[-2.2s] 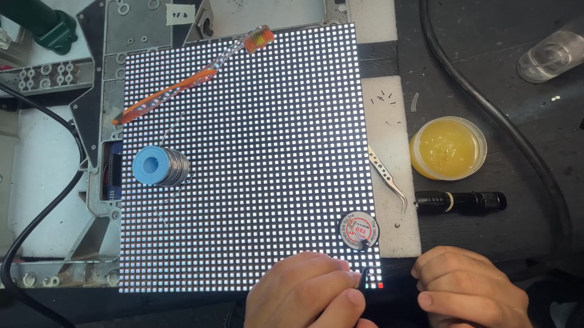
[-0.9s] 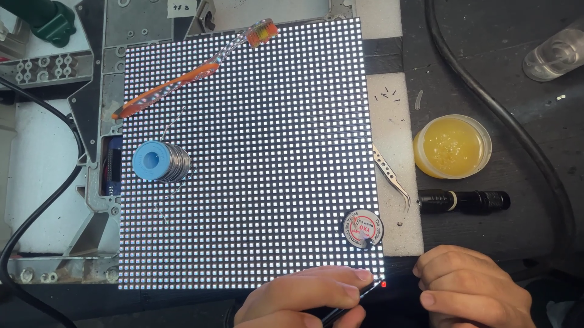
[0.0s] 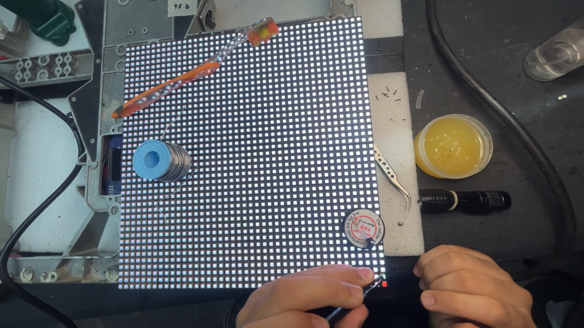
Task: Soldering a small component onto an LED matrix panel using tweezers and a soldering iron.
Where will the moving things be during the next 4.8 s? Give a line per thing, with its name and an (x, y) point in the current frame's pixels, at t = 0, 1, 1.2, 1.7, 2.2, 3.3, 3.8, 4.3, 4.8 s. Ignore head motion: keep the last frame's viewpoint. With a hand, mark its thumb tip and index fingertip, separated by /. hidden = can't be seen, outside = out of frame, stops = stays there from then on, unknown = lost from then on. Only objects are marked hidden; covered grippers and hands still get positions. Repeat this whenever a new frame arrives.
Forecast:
right hand: (455, 318)/(427, 297) (458, 324)/(428, 297) (459, 325)/(429, 298) (457, 321)/(428, 299) outside/(430, 301) stops

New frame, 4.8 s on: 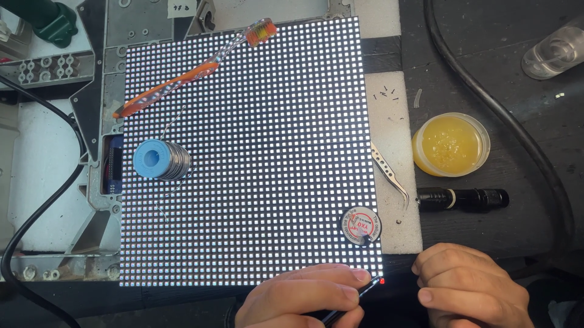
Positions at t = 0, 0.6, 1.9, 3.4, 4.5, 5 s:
dark metal tweezers: (335, 314) (340, 313) (467, 317) (460, 302) (472, 308) (505, 317)
left hand: (367, 308)/outside (364, 315)/(324, 320) (471, 312)/(470, 326) (462, 302)/(458, 311) (475, 300)/(465, 311) (422, 304)/(440, 325)
right hand: outside/(428, 297) outside/(422, 293) (506, 307)/(486, 267) (490, 304)/(479, 268) (502, 309)/(493, 273) outside

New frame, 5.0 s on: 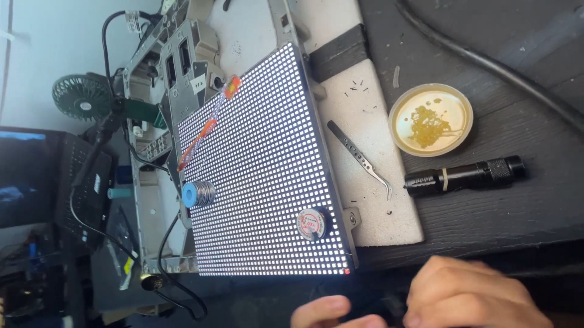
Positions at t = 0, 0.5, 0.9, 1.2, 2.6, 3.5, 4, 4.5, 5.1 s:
dark metal tweezers: (357, 297) (399, 308) (382, 276) (377, 269) (375, 266) (412, 296) (363, 313) (319, 327) (201, 312)
left hand: (365, 290)/(372, 308) (371, 321)/(386, 300) (324, 285)/(314, 275) (326, 279)/(318, 271) (330, 277)/(323, 269) (315, 311)/(315, 307) (348, 313)/outside outside (220, 292)/(222, 295)
right hand: outside/(408, 327) (406, 321)/(404, 299) (364, 276)/(365, 266) (362, 277)/(355, 263) (360, 275)/(351, 262) (391, 298)/(388, 283) outside outside (295, 294)/(315, 260)

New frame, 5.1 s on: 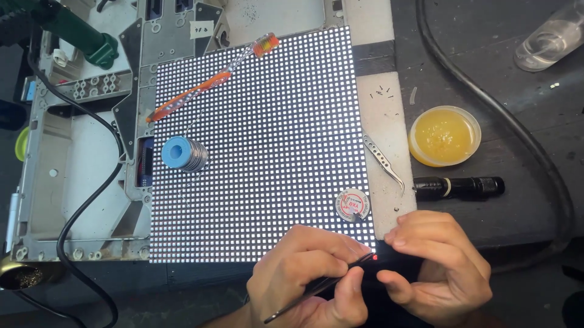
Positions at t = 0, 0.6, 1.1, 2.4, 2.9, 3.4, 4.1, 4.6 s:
dark metal tweezers: (317, 290) (321, 291) (325, 293) (329, 297) (333, 294) (316, 307) (318, 291) hidden
left hand: (358, 262)/(347, 269) (359, 260)/(347, 271) (359, 265)/(345, 271) (357, 270)/(344, 277) (354, 276)/(340, 285) (343, 305)/(321, 286) (337, 288)/(349, 282) (342, 282)/(346, 283)

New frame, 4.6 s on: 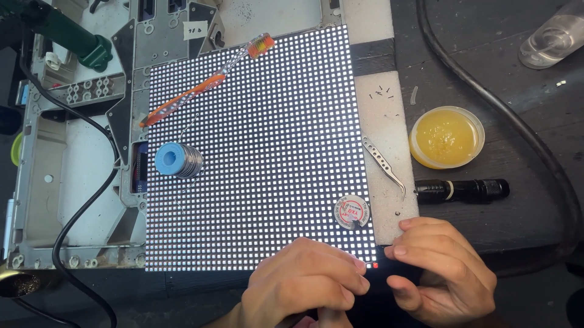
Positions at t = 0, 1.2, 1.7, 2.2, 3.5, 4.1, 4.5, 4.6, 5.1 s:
dark metal tweezers: hidden hidden (285, 312) (313, 305) (251, 226) (252, 219) (247, 219) stops
round desoldering wick spool with red and white label: (352, 212) (352, 212) (352, 212) (352, 212) (352, 212) (352, 212) (351, 218) (351, 224) (344, 237)
left hand: (342, 301)/(347, 301) (355, 319)/(367, 301) (314, 304)/(319, 303) (385, 319)/(364, 307) (271, 274)/(255, 268) (291, 278)/(279, 260) (342, 302)/(374, 272) (340, 312)/(370, 285) outside
right hand: (394, 281)/(402, 252) (392, 282)/(399, 252) (392, 283)/(399, 256) (416, 291)/(423, 263) (428, 302)/(425, 275) (395, 278)/(396, 278) (400, 292)/(396, 288) (400, 296)/(396, 292) outside

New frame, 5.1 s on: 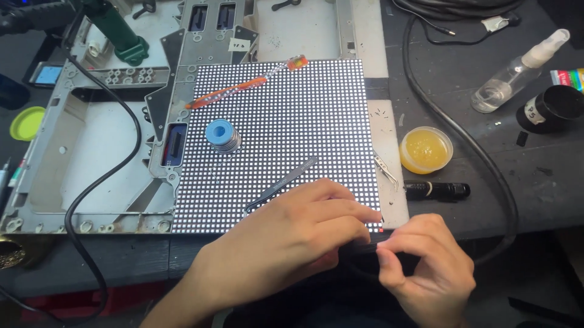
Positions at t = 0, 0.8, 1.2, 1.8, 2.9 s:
round desoldering wick spool with red and white label: (360, 203) (353, 217) (352, 215) stops
left hand: (328, 251)/(361, 241) (325, 229)/(344, 225) (357, 218)/(360, 203) (304, 263)/(319, 250) (198, 170)/(201, 148)
right hand: (378, 242)/(385, 247) (405, 283)/(406, 283) (432, 279)/(427, 265) (435, 286)/(429, 267) (349, 327)/outside

